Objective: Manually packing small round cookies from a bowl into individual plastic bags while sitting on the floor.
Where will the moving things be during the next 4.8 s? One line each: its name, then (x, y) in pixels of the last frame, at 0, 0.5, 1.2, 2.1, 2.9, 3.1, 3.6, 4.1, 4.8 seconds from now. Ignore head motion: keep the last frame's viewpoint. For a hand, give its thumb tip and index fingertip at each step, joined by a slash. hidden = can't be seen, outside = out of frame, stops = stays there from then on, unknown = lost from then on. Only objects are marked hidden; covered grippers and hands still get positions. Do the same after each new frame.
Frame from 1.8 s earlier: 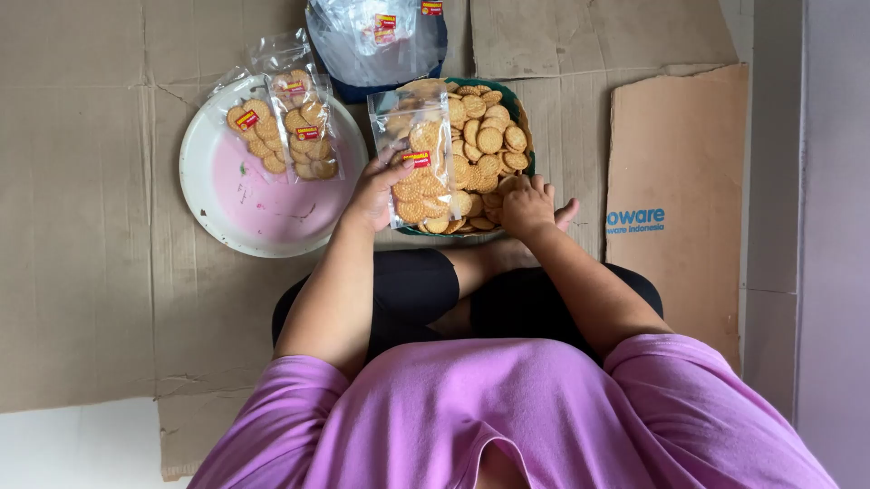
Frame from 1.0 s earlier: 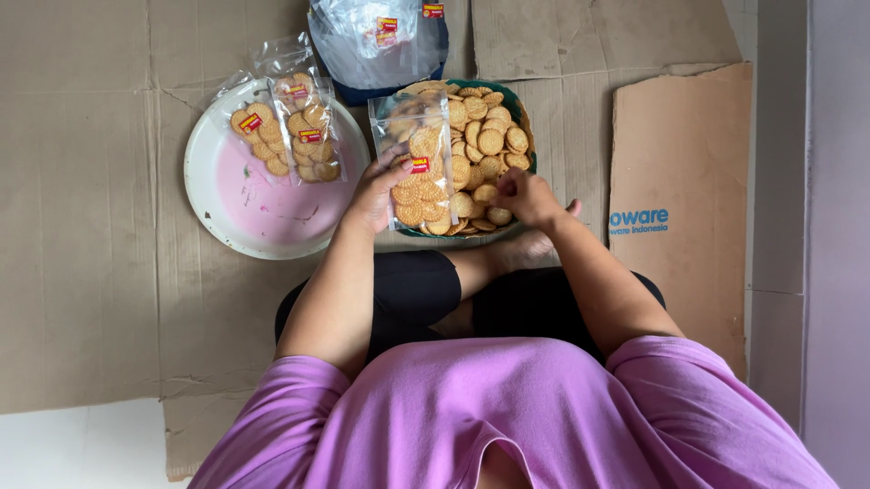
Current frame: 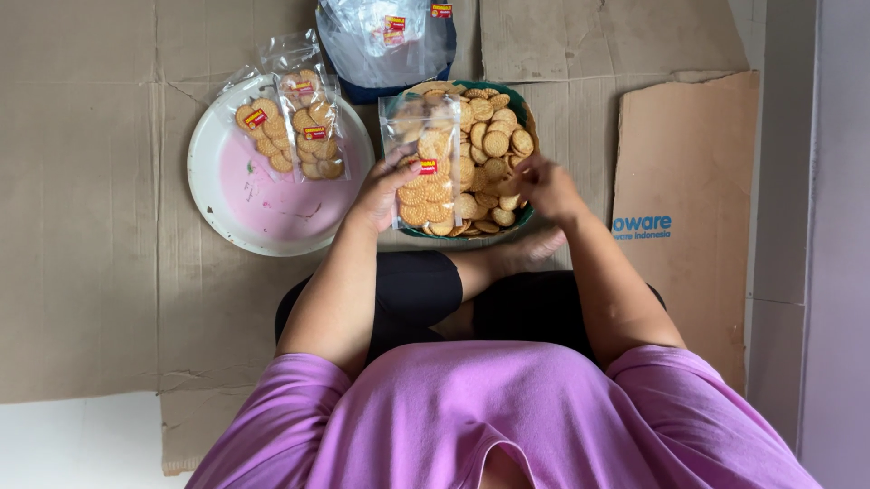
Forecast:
clear plastic bag full of cookies: (421, 163) (401, 154) (435, 187) (440, 198) (442, 200) (442, 198) (441, 196) (434, 187) (453, 212)
small round cookie: (510, 183) (500, 158) (484, 115) (444, 165) (435, 176) (432, 176) (432, 179) hidden hidden
left hand: (419, 168)/(419, 151) (395, 152)/(394, 137) (437, 193)/(436, 173) (454, 202)/(449, 193) (456, 212)/(449, 172) (457, 208)/(446, 175) (455, 209)/(445, 180) (446, 194)/(435, 173) (443, 168)/(445, 167)
right hand: (518, 185)/(514, 173) (485, 192)/(492, 176) (493, 117)/(500, 95) (459, 161)/(462, 144) (449, 179)/(452, 163) (447, 176)/(448, 161) (451, 183)/(451, 170) (454, 155)/(438, 106) (480, 166)/(485, 172)

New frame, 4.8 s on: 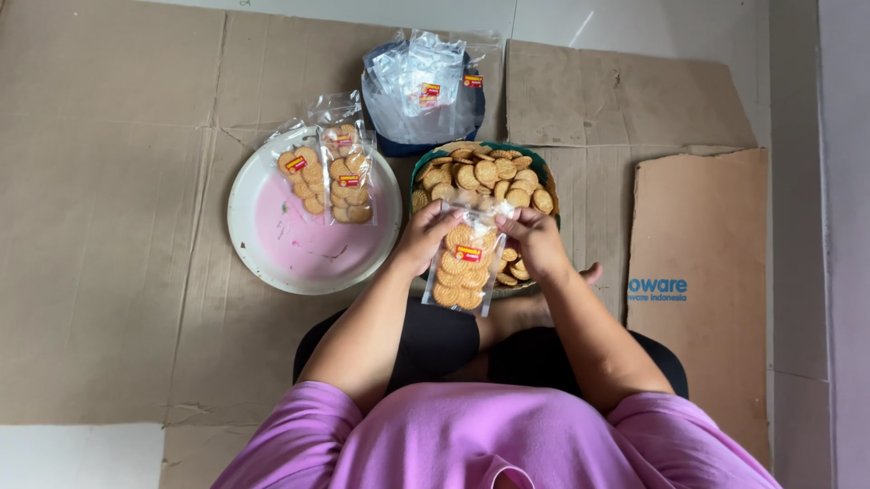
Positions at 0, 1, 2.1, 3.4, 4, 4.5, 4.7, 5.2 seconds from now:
clear plastic bag full of cookies: (466, 257) (479, 268) (485, 264) (493, 262) (485, 267) (509, 255) (508, 223) (352, 185)
left hand: (461, 215)/(462, 214) (463, 219)/(466, 225) (471, 218)/(472, 218) (478, 220)/(474, 221) (484, 221)/(480, 219) (478, 214)/(475, 216) (510, 254)/(499, 226) (359, 209)/(341, 196)
right hand: (494, 216)/(498, 222) (502, 218)/(503, 225) (491, 214)/(487, 226) (489, 217)/(496, 224) (496, 213)/(499, 226) (532, 196)/(530, 211) (549, 184)/(542, 189) (553, 183)/(547, 177)

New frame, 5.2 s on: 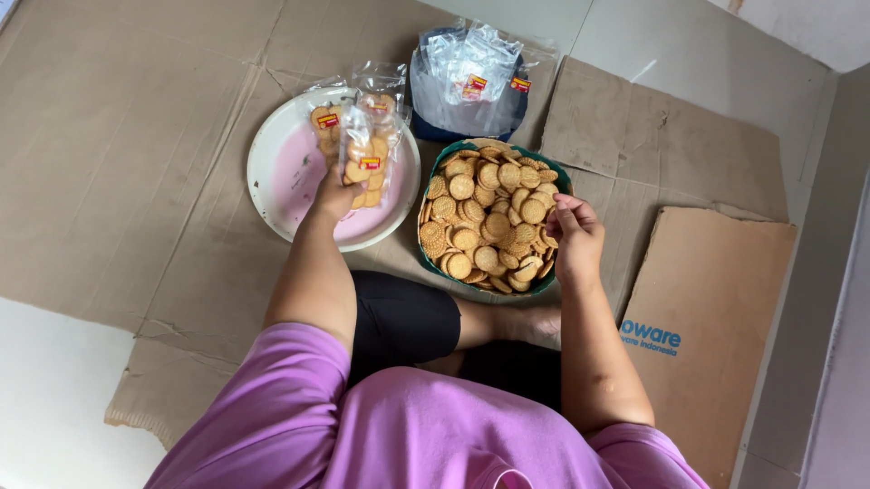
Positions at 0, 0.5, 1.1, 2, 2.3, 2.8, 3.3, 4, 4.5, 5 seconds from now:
clear plastic bag full of cookies: (366, 160) (369, 162) (380, 180) (371, 162) (377, 158) (371, 171) (377, 188) (406, 190) stops
clear plastic bag with red label: hidden hidden hidden hidden hidden (464, 82) (461, 91) (452, 200) (462, 246) (464, 277)
left hand: (367, 186)/(353, 169) (377, 199)/(335, 157) (384, 226)/(348, 167) (346, 174)/(344, 171) (381, 172)/(344, 146) (369, 159)/(344, 140) (342, 153)/(332, 145) (415, 161)/(442, 156) (440, 186)/(460, 178) (459, 206)/(511, 232)
right hand: (561, 204)/(557, 197) (572, 211)/(568, 206) (516, 233)/(519, 226) (516, 237)/(517, 232) (511, 231)/(512, 226) (460, 131)/(470, 117) (466, 131)/(466, 106) (478, 250)/(469, 240) (473, 313)/(465, 277) (481, 259)/(498, 219)

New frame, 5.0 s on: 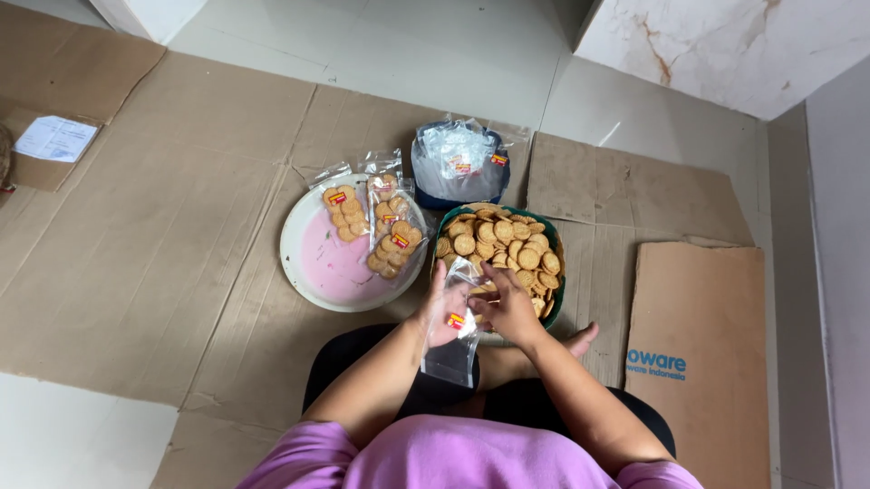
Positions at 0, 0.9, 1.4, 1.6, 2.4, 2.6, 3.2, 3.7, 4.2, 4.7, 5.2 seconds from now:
clear plastic bag with red label: (453, 322) (456, 333) (452, 327) (470, 305) (592, 276) (568, 266) (500, 265) (501, 379) (444, 341) (413, 319) (438, 309)
left hand: (439, 255)/(493, 274) (460, 268)/(491, 283) (466, 294)/(498, 294) (458, 272)/(488, 279) (300, 381)/(298, 389) outside outside (422, 285)/(440, 266) (441, 279)/(479, 282) (383, 274)/(417, 263) (404, 267)/(439, 255)
right hand: (470, 304)/(482, 264) (474, 307)/(486, 296) (496, 319)/(488, 305) (506, 288)/(503, 285) (622, 283)/(612, 285) (595, 264)/(591, 261) (548, 252)/(556, 257) (558, 344)/(552, 343) (484, 278)/(472, 266) (466, 307)/(459, 278) (527, 225)/(533, 226)

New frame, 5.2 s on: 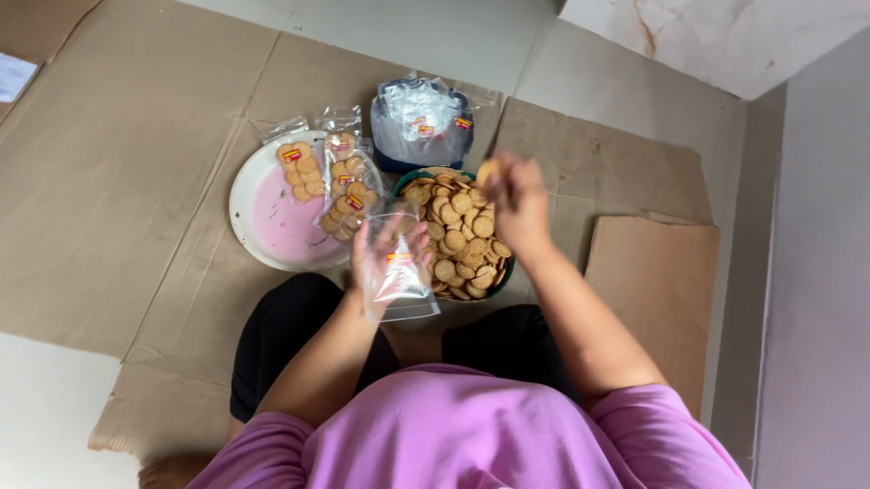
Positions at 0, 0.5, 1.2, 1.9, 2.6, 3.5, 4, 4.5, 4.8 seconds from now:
clear plastic bag with red label: (397, 264) (390, 270) (393, 285) (421, 237) (424, 228) (425, 233) (427, 238) (430, 242) (435, 242)
small round cookie: (488, 173) (467, 226) (466, 232) (453, 229) (412, 232) (415, 232) (418, 237) (422, 241) (428, 244)
small round cookie: hidden hidden hidden hidden hidden (498, 217) (481, 224) (472, 234) (443, 252)
left hand: (365, 219)/(402, 211) (365, 222)/(403, 214) (381, 230)/(431, 234) (347, 225)/(414, 224) (410, 246)/(398, 230) (411, 248)/(399, 234) (412, 252)/(400, 235) (415, 255)/(407, 234) (420, 256)/(414, 236)
right hand: (486, 176)/(493, 178) (466, 224)/(469, 210) (483, 230)/(478, 222) (458, 238)/(467, 232) (457, 262)/(472, 264) (507, 221)/(506, 211) (484, 222)/(501, 214) (473, 233)/(486, 227) (452, 258)/(454, 246)

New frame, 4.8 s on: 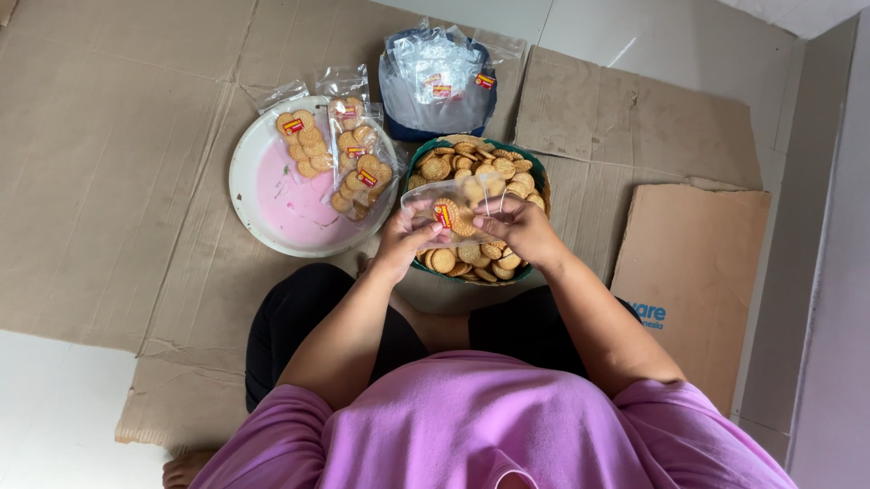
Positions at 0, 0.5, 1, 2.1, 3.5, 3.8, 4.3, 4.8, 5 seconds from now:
clear plastic bag with red label: (454, 211) (459, 216) (460, 226) (451, 238) (456, 237) (458, 237) (447, 213) (407, 173) (411, 178)
small round cookie: (446, 212) (444, 214) (449, 221) (427, 229) (426, 228) (429, 228) (414, 208) (374, 183) (381, 188)
small round cookie: (464, 221) (450, 230) (459, 237) (429, 249) (426, 251) (429, 251) (415, 233) (384, 207) (389, 212)
left hand: (437, 225)/(429, 203) (448, 230)/(441, 210) (441, 237)/(435, 224) (442, 250)/(426, 208) (444, 241)/(438, 216) (439, 238)/(434, 217) (427, 217)/(423, 190) (385, 191)/(374, 168) (390, 196)/(380, 170)
right hand: (474, 228)/(475, 214) (474, 237)/(468, 223) (469, 230)/(464, 216) (466, 271)/(455, 247) (462, 262)/(454, 238) (462, 263)/(453, 253) (485, 229)/(492, 230) (554, 183)/(554, 179) (491, 204)/(496, 205)

